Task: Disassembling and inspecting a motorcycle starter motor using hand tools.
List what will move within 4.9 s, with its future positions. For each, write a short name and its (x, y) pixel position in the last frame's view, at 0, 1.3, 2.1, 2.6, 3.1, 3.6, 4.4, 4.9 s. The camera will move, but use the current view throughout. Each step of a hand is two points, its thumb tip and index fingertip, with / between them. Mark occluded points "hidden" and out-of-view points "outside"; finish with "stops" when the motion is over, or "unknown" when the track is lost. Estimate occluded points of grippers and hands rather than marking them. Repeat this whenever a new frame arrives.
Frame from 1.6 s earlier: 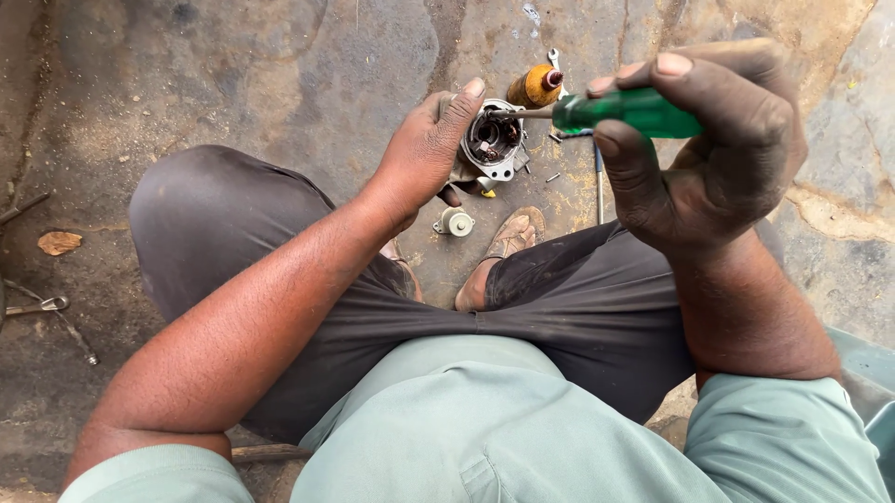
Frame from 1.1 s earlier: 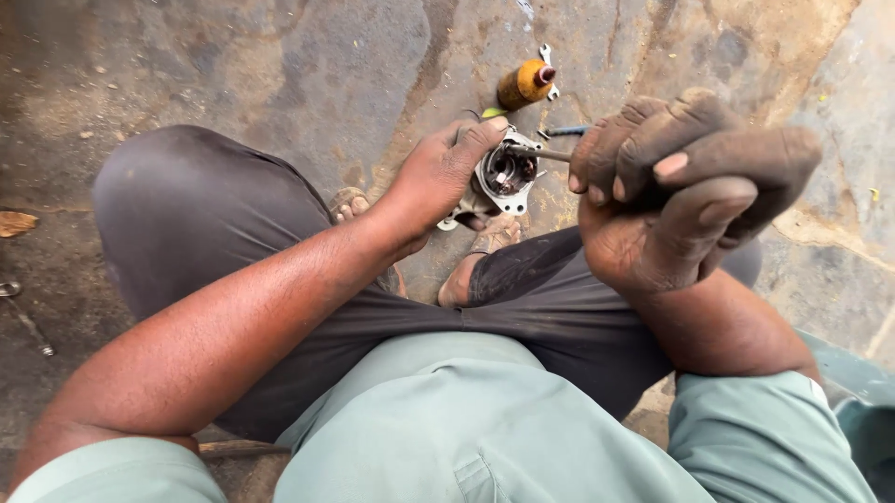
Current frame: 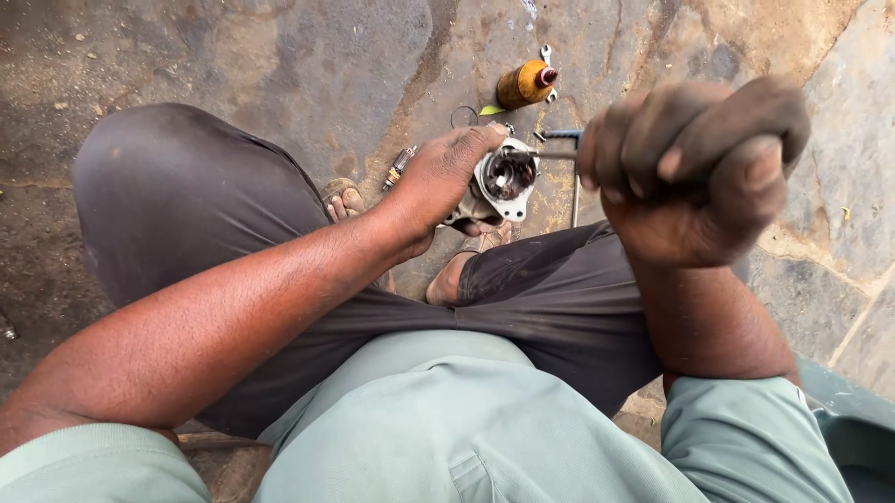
silver starter motor housing: (503, 179) (354, 91) (345, 71) (399, 53) (414, 64) (411, 52) (407, 36) (411, 30)
green-handled screwdriver: (601, 158) (459, 159) (492, 138) (588, 124) (594, 131) (595, 171) (598, 179) (594, 181)
left hand: (496, 129)/(507, 154) (383, 44)/(312, 36) (367, 17)/(309, 15) outside outside/(405, 8) outside/(395, 2) outside outside
right hand: (766, 157)/(689, 162) (463, 168)/(438, 132) (506, 154)/(501, 127) (600, 175)/(617, 146) (602, 172)/(645, 147) (601, 209)/(634, 190) (607, 223)/(642, 203) (590, 225)/(630, 205)

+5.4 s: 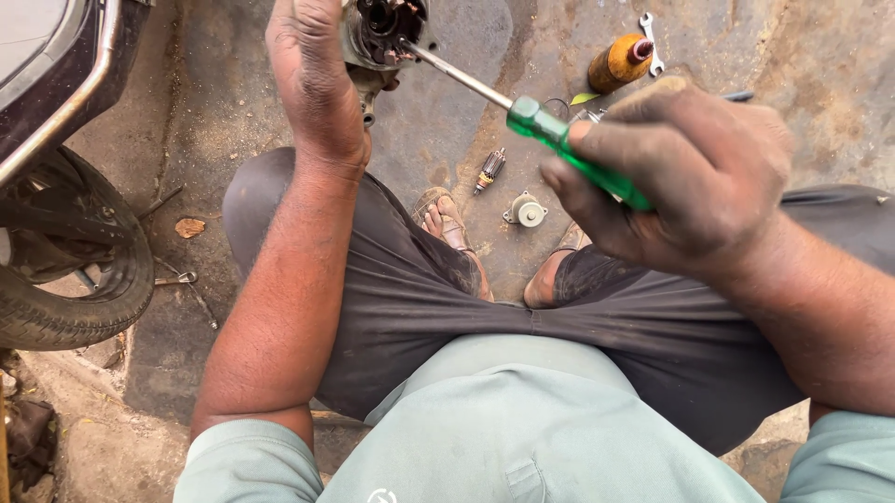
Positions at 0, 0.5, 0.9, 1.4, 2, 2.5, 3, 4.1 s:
silver starter motor housing: (380, 35) (372, 34) (383, 29) (396, 38) (399, 38) outside outside outside
green-handled screwdriver: (531, 120) (511, 134) (479, 97) (507, 120) (513, 102) outside outside outside
left hand: (319, 10)/(346, 12) (356, 16)/(344, 3) (363, 6)/(347, 12) (382, 16)/(366, 30) (390, 12)/(371, 21) outside outside outside
right hand: (547, 165)/(579, 135) (507, 149)/(475, 101) (520, 148)/(479, 88) (504, 137)/(487, 97) (497, 121)/(482, 54) outside outside (531, 34)/outside

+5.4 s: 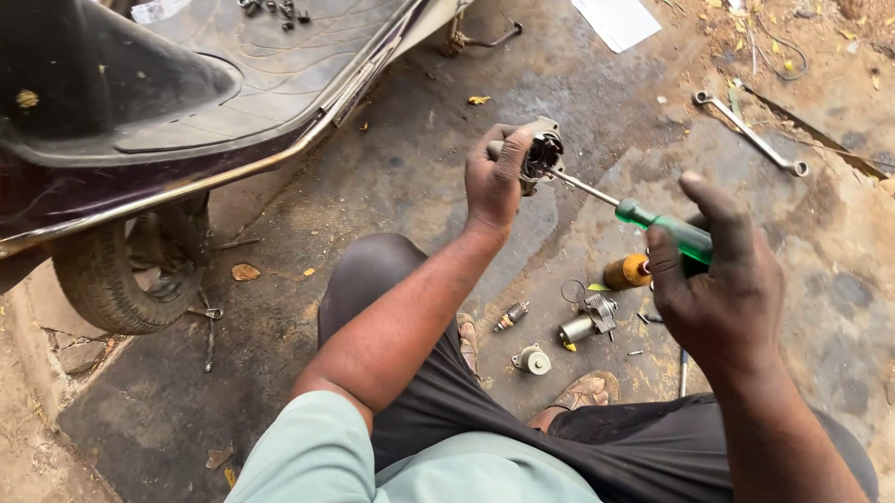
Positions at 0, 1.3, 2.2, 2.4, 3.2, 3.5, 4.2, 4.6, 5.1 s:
silver starter motor housing: (540, 152) (545, 159) (539, 159) (539, 158) (560, 178) stops
green-handled screwdriver: (632, 214) (636, 212) (634, 216) (637, 214) (641, 216) (641, 214) (653, 208) (652, 202) (654, 200)
left hand: (522, 131)/(529, 141) (527, 134)/(535, 145) (521, 131)/(530, 142) (521, 132)/(530, 141) (545, 142)/(559, 157) (549, 145)/(560, 163) (546, 146)/(549, 168) stops
right hand: (650, 232)/(695, 189) (632, 244)/(724, 180) (655, 237)/(719, 189) (618, 248)/(740, 177) (657, 233)/(685, 244) (651, 227)/(687, 235) (683, 222)/(727, 199) (678, 229)/(742, 178) (683, 228)/(774, 175)

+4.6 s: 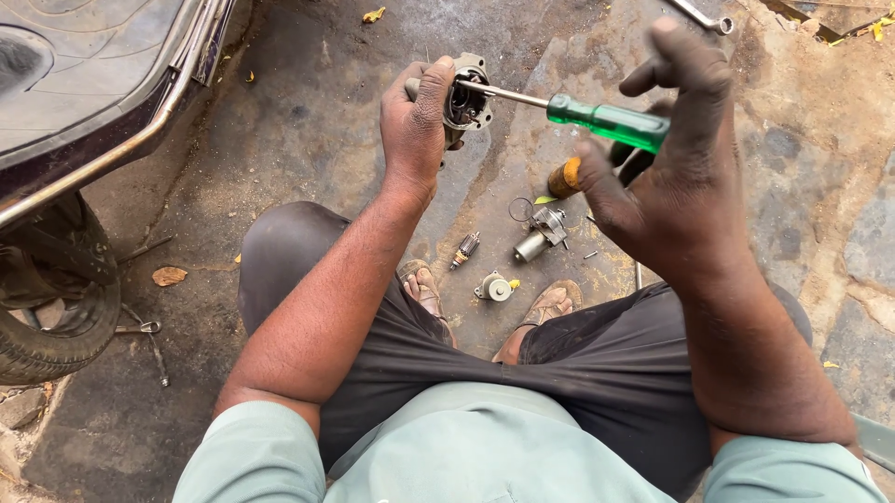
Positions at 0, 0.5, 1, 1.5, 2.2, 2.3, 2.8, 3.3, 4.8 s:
silver starter motor housing: (466, 99) (468, 102) (467, 102) (467, 105) (470, 111) (468, 114) (470, 113) (473, 115) (477, 126)
left hand: (441, 65)/(452, 93) (445, 65)/(454, 91) (444, 63)/(454, 91) (447, 67)/(453, 93) (452, 72)/(462, 93) (452, 74)/(463, 93) (452, 75)/(460, 96) (455, 78)/(461, 102) (461, 81)/(475, 105)
right hand: (598, 133)/(654, 57) (603, 131)/(687, 46) (623, 138)/(695, 68) (603, 121)/(669, 42) (584, 132)/(672, 55) (591, 129)/(658, 59) (593, 137)/(667, 66) (603, 138)/(695, 47) (596, 134)/(634, 111)

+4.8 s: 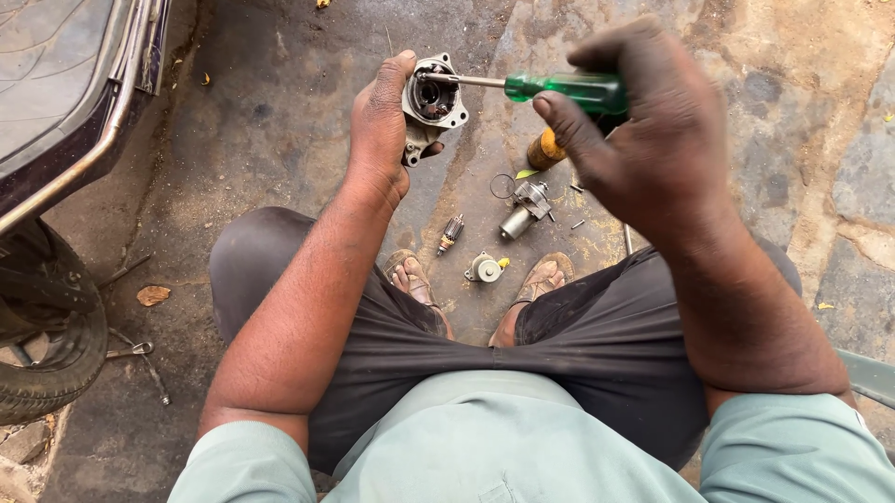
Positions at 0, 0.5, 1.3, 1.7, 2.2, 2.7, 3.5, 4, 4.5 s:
silver starter motor housing: (432, 101) (454, 108) (457, 115) (457, 115) (455, 100) (506, 127) (461, 117) (451, 109) (446, 114)
green-handled screwdriver: (520, 88) (599, 98) (543, 136) (537, 132) (548, 86) (501, 189) (492, 211) (525, 135) (522, 129)
left hand: (406, 54)/(428, 78) (433, 63)/(453, 86) (445, 72)/(459, 93) (444, 70)/(457, 92) (434, 62)/(449, 81) (523, 141)/(506, 100) (407, 83)/(415, 92) (420, 71)/(435, 83) (421, 69)/(447, 82)
right hand: (548, 100)/(584, 69) (610, 53)/(609, 43) (478, 134)/(480, 124) (481, 134)/(484, 118) (509, 82)/(511, 80) (510, 100)/(479, 107) (483, 178)/(481, 182) (488, 115)/(496, 125) unknown

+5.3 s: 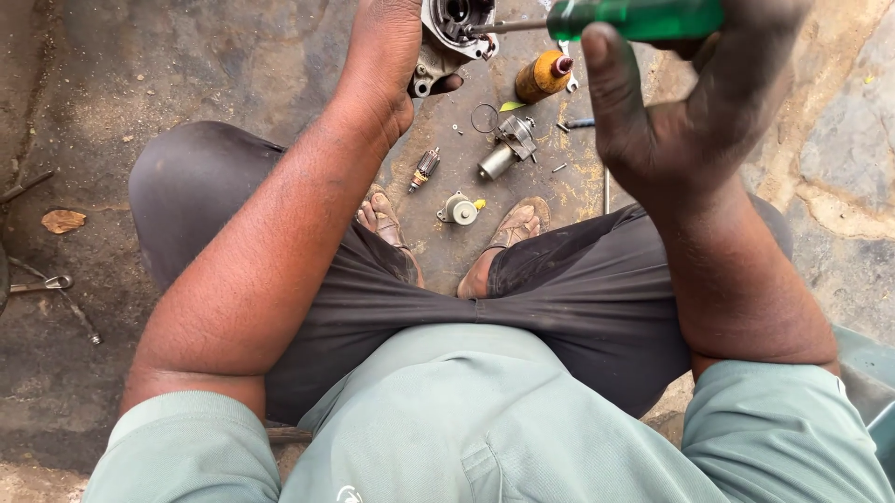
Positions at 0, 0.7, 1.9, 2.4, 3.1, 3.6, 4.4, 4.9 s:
silver starter motor housing: (454, 31) (448, 17) (451, 5) (453, 3) (460, 4) (458, 5) (453, 1) outside
green-handled screwdriver: (573, 20) (592, 18) (595, 18) (599, 19) (597, 30) (595, 27) (596, 28) (601, 20)
left hand: outside outside (470, 8)/outside (471, 8)/outside (475, 9)/outside (474, 8)/outside (467, 5)/outside outside
right hand: (611, 60)/outside (662, 37)/outside (623, 27)/outside (627, 20)/outside (624, 41)/outside (619, 38)/outside (626, 34)/outside (625, 27)/outside

